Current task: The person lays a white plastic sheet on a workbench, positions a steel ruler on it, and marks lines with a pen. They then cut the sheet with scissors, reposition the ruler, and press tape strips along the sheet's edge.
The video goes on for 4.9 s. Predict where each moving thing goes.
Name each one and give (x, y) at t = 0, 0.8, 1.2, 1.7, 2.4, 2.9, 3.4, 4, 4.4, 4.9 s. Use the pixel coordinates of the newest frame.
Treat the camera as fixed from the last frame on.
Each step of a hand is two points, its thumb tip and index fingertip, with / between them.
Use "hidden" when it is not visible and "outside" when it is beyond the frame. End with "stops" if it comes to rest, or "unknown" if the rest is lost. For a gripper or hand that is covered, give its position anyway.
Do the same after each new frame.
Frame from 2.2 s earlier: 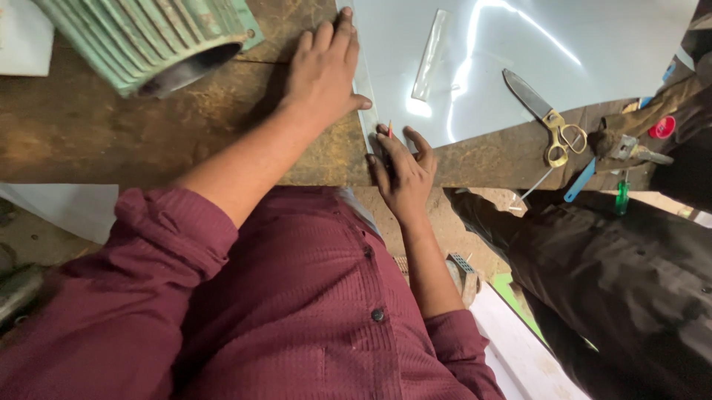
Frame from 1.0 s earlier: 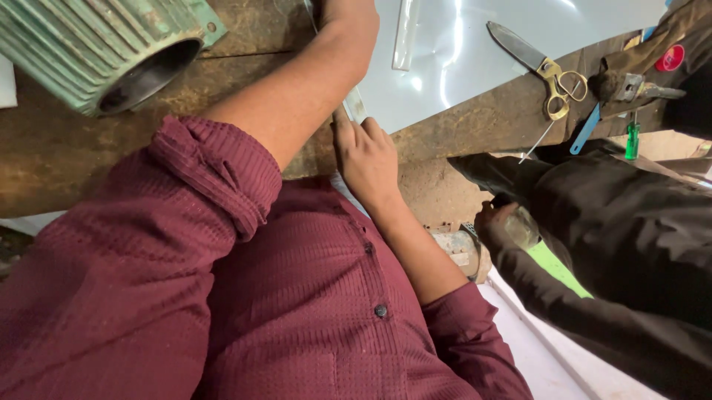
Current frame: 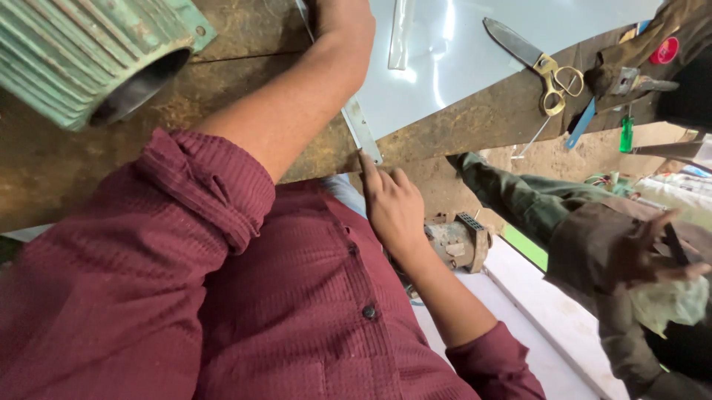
steel ruler: (349, 104) (323, 38) (331, 49) outside outside outside outside outside (338, 72) (322, 77)
red pencil: hidden hidden (295, 6) (295, 2) outside outside outside outside (358, 40) (429, 96)
left hand: (339, 59)/(345, 38) (326, 41)/(328, 24) (327, 30)/(329, 15) (335, 40)/(340, 34) (337, 38)/(340, 30) (340, 38)/(343, 29) (349, 37)/(350, 28) (354, 33)/(354, 24) (356, 21)/(356, 12) (321, 72)/outside
right hand: (371, 181)/(365, 147) (330, 132)/(329, 106) (269, 34)/outside (265, 2)/outside (288, 31)/outside (294, 31)/outside (268, 62)/outside (272, 12)/outside (371, 185)/(371, 161) (428, 112)/(433, 98)

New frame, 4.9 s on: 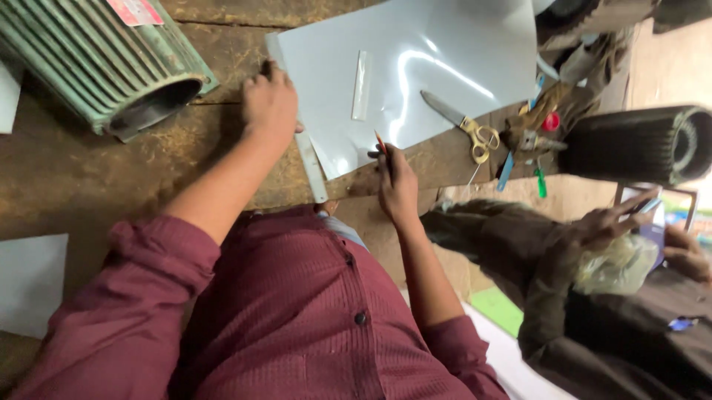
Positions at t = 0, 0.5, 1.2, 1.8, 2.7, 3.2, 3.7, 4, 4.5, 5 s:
steel ruler: (297, 120) (301, 138) (295, 132) (296, 148) stops
red pencil: (382, 144) (353, 101) (358, 196) (365, 180) (367, 183) (350, 171) (345, 160) (348, 125) (349, 129) (345, 123)
small translucent plastic strip: (360, 86) (351, 82) (345, 170) (347, 181) (341, 192) (340, 194) (342, 195) (328, 159) (294, 73) (295, 73)
left hand: (295, 130)/(279, 77) (301, 160)/(309, 137) (318, 159)/(314, 134) (318, 172)/(316, 150) (336, 185)/(332, 165) (336, 186)/(333, 167) (339, 188)/(333, 165) (326, 151)/(320, 125) (287, 66)/(283, 38) (287, 65)/(282, 37)
right hand: (382, 157)/(385, 147) (352, 110)/(360, 96) (370, 193)/(367, 182) (352, 193)/(368, 194) (372, 186)/(370, 175) (356, 175)/(352, 165) (352, 164)/(350, 157) (351, 129)/(350, 125) (356, 128)/(351, 123) (352, 123)/(348, 117)

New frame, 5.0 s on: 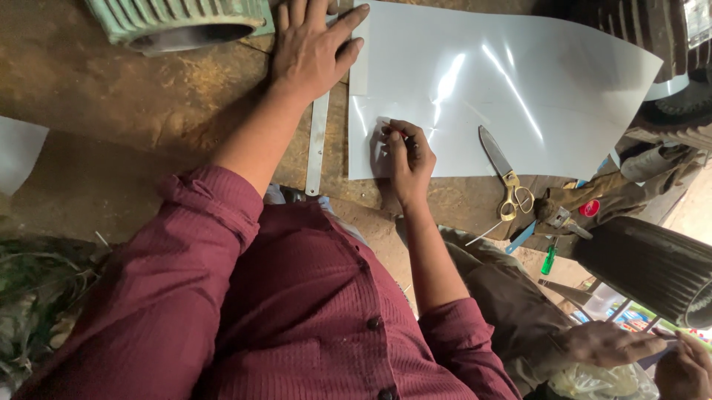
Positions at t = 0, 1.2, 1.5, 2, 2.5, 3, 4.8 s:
steel ruler: (320, 106) (322, 98) (308, 113) (345, 116) (352, 125) (350, 121) (353, 129)
red pencil: (388, 128) (432, 97) (422, 108) (406, 125) (391, 141) stops
small translucent plastic strip: (359, 53) (417, 78) (405, 90) stops
left hand: (354, 41)/(362, 8) (328, 87)/(310, 42) (312, 86)/(288, 53) (348, 85)/(328, 35) (348, 111)/(340, 27) (343, 126)/(340, 26) unknown
right hand: (396, 131)/(393, 123) (407, 121)/(415, 92) (366, 170)/(389, 138) (358, 178)/(388, 137) (347, 190)/(386, 135) stops

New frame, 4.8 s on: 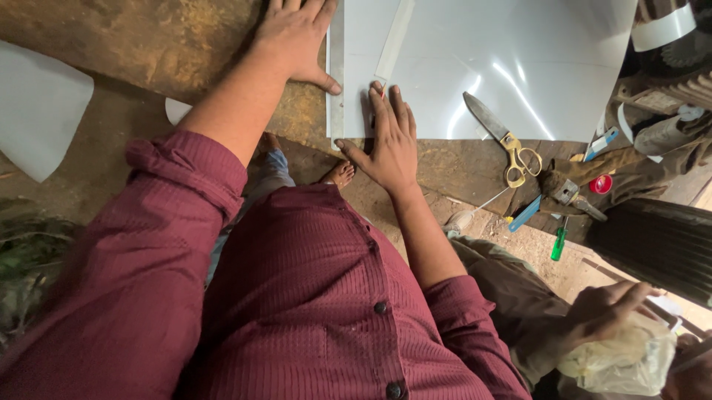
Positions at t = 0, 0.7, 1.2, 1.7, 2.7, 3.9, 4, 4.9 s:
steel ruler: (336, 61) (339, 65) (340, 67) (341, 59) (320, 53) stops
red pencil: (383, 92) (365, 109) (360, 143) hidden hidden (384, 152) (379, 150) (379, 135)
small translucent plastic strip: (395, 39) (395, 39) (395, 39) (381, 75) (356, 145) (355, 156) stops
right hand: (339, 144)/(377, 88) (366, 118)/(367, 102) (361, 145)/(358, 132) outside (365, 167)/(355, 139) (384, 160)/(385, 146) (380, 156)/(382, 144) (378, 138)/(379, 125)

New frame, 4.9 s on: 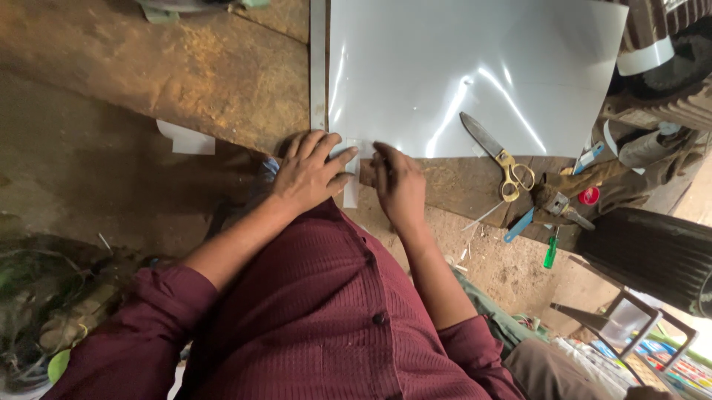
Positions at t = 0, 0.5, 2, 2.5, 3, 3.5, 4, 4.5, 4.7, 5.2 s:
steel ruler: (317, 73) (317, 73) (317, 73) (330, 76) (289, 63) (317, 72) (336, 70) stops
red pencil: (378, 153) (385, 116) hidden (402, 113) (389, 110) (378, 106) stops
small translucent plastic strip: (352, 173) (353, 36) (352, 34) (407, 67) stops
left hand: (349, 177)/(354, 148) (351, 42)/(356, 7) (341, 34)/outside (328, 75)/(338, 35) (293, 48)/(278, 36) (331, 77)/(332, 26) (347, 84)/(337, 11) (335, 103)/(336, 17) (335, 103)/(335, 17) (335, 111)/(334, 16)
right hand: (377, 157)/(378, 143) (390, 126)/(389, 113) (374, 67)/(374, 35) (368, 152)/(396, 114) (352, 151)/(383, 110) (338, 155)/(375, 106) stops

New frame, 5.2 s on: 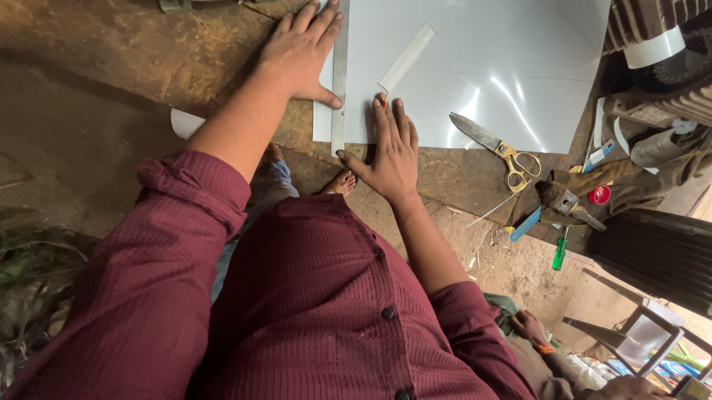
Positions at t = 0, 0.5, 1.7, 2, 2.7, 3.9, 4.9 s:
steel ruler: (339, 67) (340, 65) (349, 84) (353, 82) (328, 68) (323, 85) (323, 85)
red pencil: (384, 101) (385, 102) hidden hidden hidden (379, 148) hidden
small translucent plastic strip: (406, 58) (406, 58) (406, 58) (406, 58) (383, 92) (353, 163) (349, 164)
left hand: (336, 107)/(336, 12) (336, 108)/(336, 11) (344, 114)/(349, 27) (344, 119)/(348, 34) (323, 108)/(322, 38) (353, 159)/(359, 136) (350, 165)/(357, 138)
right hand: (340, 156)/(382, 101) (345, 153)/(383, 102) (360, 89)/(361, 74) outside (397, 117)/(389, 86) (383, 161)/(383, 146) (369, 149)/(370, 145)

